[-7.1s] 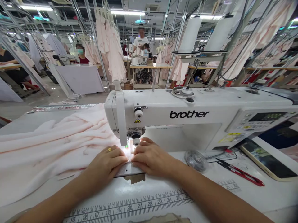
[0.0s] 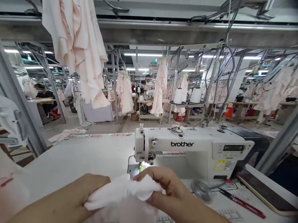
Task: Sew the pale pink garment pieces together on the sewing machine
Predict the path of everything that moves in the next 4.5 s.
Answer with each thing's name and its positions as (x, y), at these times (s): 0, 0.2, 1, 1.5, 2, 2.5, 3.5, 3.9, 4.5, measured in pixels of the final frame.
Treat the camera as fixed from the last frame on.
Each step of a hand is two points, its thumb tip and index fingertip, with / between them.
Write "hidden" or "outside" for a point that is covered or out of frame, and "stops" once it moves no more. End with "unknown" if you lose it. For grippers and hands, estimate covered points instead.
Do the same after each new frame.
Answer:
long curved pale pink fabric piece: (123, 198) (122, 178) (104, 209) (101, 207) (82, 146) (115, 185) (117, 169) stops
right hand: (142, 197)/(143, 194) (159, 186)/(164, 194) (143, 211)/(135, 195) (139, 222)/(136, 195) (136, 175)/(132, 180) (140, 207)/(134, 198) (146, 190)/(143, 184) (147, 185)/(142, 179) (146, 187)/(142, 179)

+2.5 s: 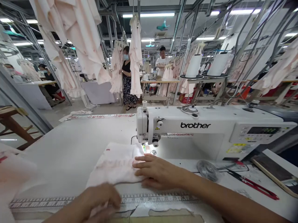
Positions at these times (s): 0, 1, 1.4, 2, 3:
long curved pale pink fabric piece: (116, 166) (119, 150) stops
left hand: (111, 206)/(114, 199) (134, 154)/(142, 154) (134, 160)/(144, 155) (133, 156)/(143, 153) (131, 162)/(145, 159)
right hand: (143, 186)/(136, 178) (149, 170)/(146, 164) (150, 165)/(145, 160) (149, 167)/(145, 159) (150, 172)/(146, 163)

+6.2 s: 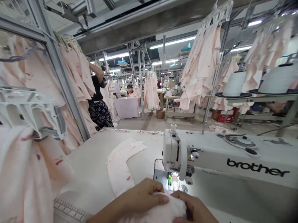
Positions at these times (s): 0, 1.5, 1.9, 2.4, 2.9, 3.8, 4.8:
long curved pale pink fabric piece: (123, 185) (128, 176) (130, 177) (132, 178) (133, 177) (131, 176) (132, 193)
left hand: (166, 199)/(161, 201) (156, 192)/(171, 189) (154, 190)/(170, 191) (158, 191)/(172, 194) (160, 193)/(174, 196) (156, 186)/(170, 185) (123, 173)/(126, 171)

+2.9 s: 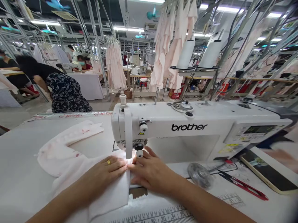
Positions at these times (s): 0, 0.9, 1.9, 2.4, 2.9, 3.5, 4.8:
long curved pale pink fabric piece: (77, 170) (77, 170) (81, 186) (65, 214) outside (75, 201) hidden
left hand: (116, 172)/(130, 169) (113, 166)/(128, 160) (69, 168)/(76, 163) outside outside/(109, 200) (123, 189)/(130, 169) outside
right hand: (131, 180)/(128, 168) (130, 176)/(132, 164) (130, 176)/(129, 171) (121, 205)/(116, 188) (126, 206)/(123, 195) (129, 183)/(127, 171) unknown

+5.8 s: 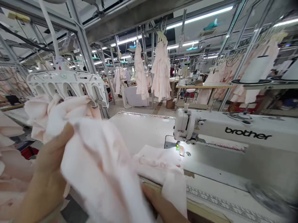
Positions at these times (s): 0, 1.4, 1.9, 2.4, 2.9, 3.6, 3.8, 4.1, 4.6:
large pale pink printed garment: (98, 167) (147, 148) (146, 143) (153, 141) (156, 140) stops
left hand: (76, 113)/(93, 112) (161, 126)/(158, 123) (173, 149)/(175, 147) (174, 147)/(172, 147) (174, 152)/(172, 153) (174, 151)/(172, 151) (173, 151)/(171, 152) (172, 150)/(172, 152) (173, 146)/(170, 147)
right hand: outside/(135, 189) (180, 161)/(178, 149) (183, 164)/(179, 164) (182, 161)/(181, 161) (181, 166)/(184, 170) (181, 163)/(179, 162) (181, 163)/(180, 162) (182, 164)/(180, 162) (183, 159)/(180, 157)

